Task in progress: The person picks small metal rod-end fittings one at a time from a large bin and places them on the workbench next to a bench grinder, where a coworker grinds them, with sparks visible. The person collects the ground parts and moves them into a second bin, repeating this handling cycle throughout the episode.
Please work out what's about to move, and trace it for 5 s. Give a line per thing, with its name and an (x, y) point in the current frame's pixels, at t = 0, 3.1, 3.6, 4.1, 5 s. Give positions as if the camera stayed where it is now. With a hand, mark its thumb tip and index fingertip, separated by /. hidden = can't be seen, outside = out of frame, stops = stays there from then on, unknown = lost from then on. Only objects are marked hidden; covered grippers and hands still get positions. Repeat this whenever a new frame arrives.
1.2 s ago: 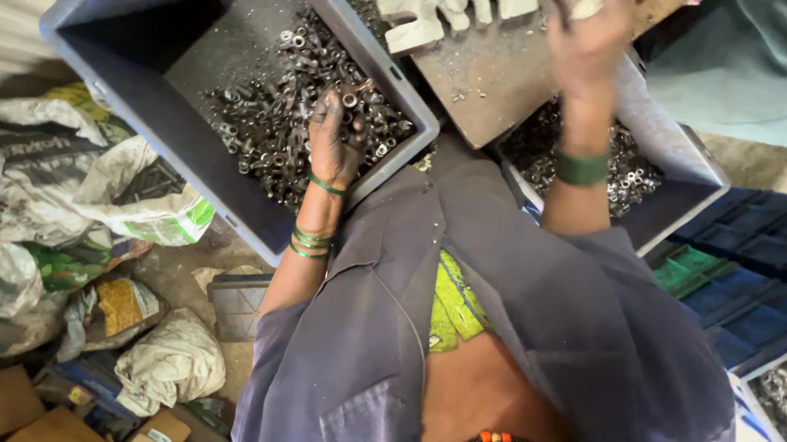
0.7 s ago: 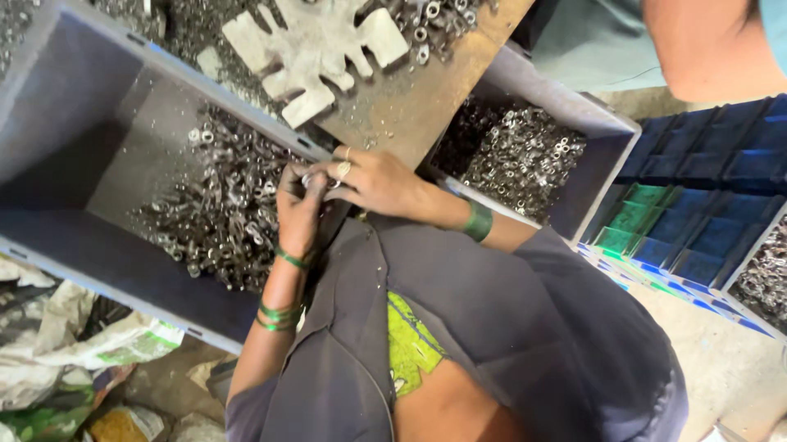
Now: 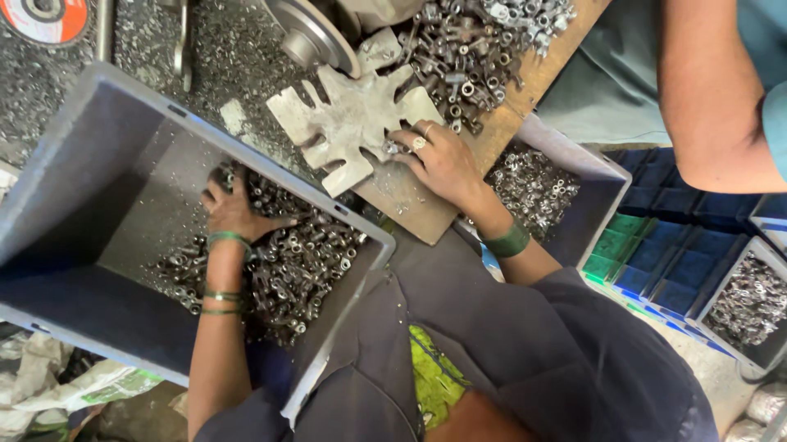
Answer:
handful of metal rod-end fittings: hidden (290, 234) (290, 236) (295, 235) (309, 245)
left hand: (294, 229)/(237, 165) (263, 238)/(269, 205) (261, 241)/(276, 203) (265, 240)/(280, 204) (283, 257)/(291, 207)
right hand: (396, 159)/(393, 137) (392, 72)/(403, 68) unknown

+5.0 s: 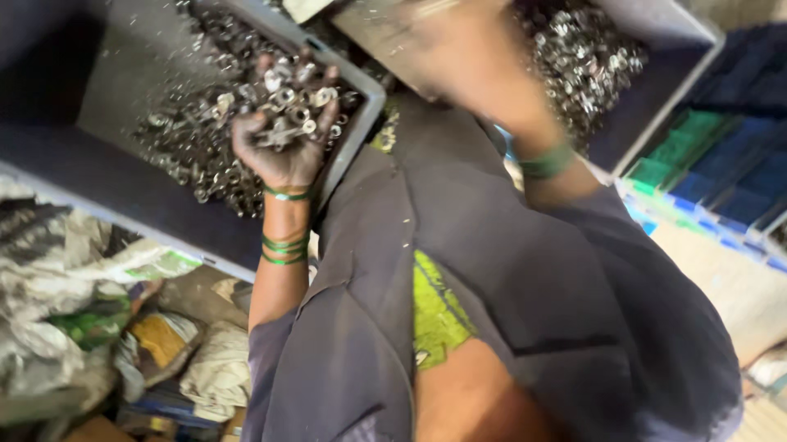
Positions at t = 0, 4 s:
handful of metal rod-end fittings: (288, 104) (308, 96)
left hand: (256, 115)/(263, 55) (284, 76)/(291, 51)
right hand: (410, 52)/(399, 19) outside

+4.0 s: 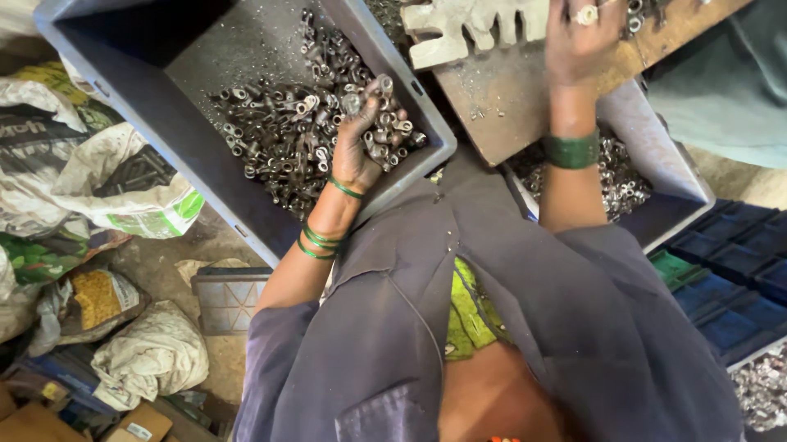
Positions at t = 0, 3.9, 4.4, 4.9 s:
left hand: (370, 100)/(382, 83) (337, 93)/(372, 88) (348, 96)/(367, 74) (339, 90)/(364, 74)

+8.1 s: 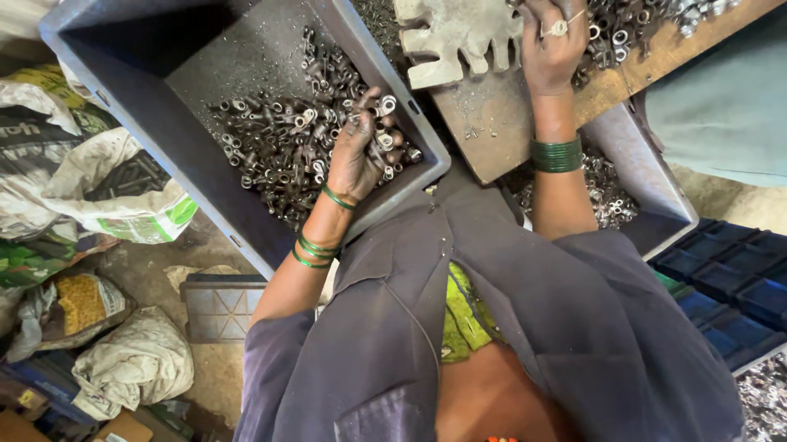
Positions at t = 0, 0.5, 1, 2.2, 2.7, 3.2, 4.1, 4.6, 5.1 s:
left hand: (359, 113)/(376, 91) (357, 121)/(379, 109) (349, 111)/(380, 93) (282, 104)/(281, 71) (292, 99)/(272, 75) (305, 114)/(255, 78) (319, 129)/(276, 75) (317, 118)/(299, 75) (260, 46)/(254, 26)

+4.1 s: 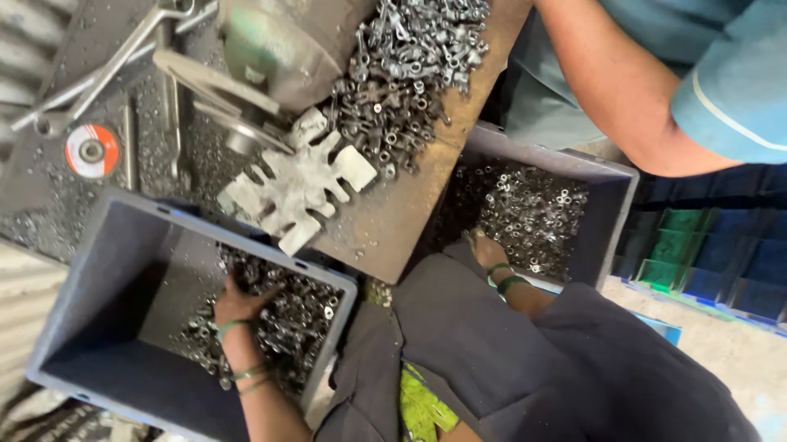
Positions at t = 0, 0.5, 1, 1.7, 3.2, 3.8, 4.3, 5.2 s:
handful of metal rod-end fittings: hidden hidden (201, 290) (231, 277) (225, 285) stops
left hand: (279, 290)/(229, 270) (273, 284)/(243, 261) (198, 267)/(189, 255) (203, 278)/(209, 268) (199, 288)/(196, 273) (198, 296)/(190, 271) (198, 293)/(205, 284) (202, 292)/(188, 272)
right hand: (468, 233)/(472, 232) (473, 228)/(471, 224) (459, 235)/(461, 227) (465, 234)/(470, 230) (469, 239)/(478, 239) (453, 214)/(460, 207) (445, 120)/(445, 106) (455, 214)/(466, 215)

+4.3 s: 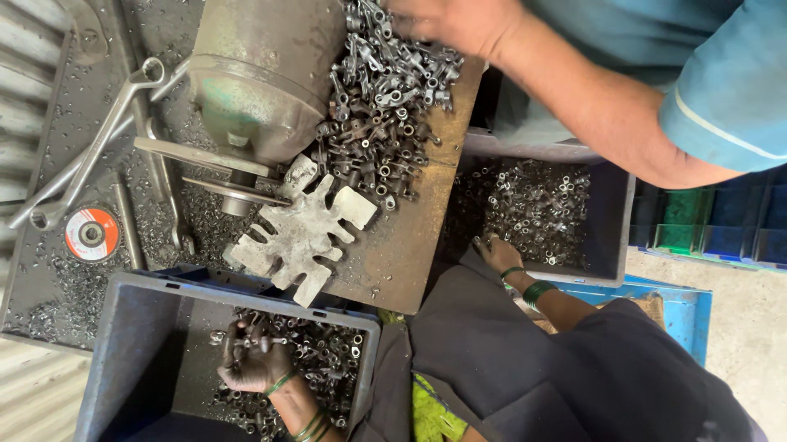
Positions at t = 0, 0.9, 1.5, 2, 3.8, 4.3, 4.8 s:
handful of metal rod-end fittings: (246, 339) (245, 341) (222, 366) (230, 359) (212, 365) (211, 364) (220, 360)
left hand: (222, 356)/(227, 345) (225, 354)/(208, 336) (223, 371)/(200, 368) (238, 356)/(210, 361) (186, 381)/(184, 369) (187, 381)/(185, 364) (194, 371)/(198, 352)
right hand: (434, 136)/(431, 122) (462, 224)/(472, 222) (412, 97)/(420, 90) outside outside (457, 16)/(469, 7) outside

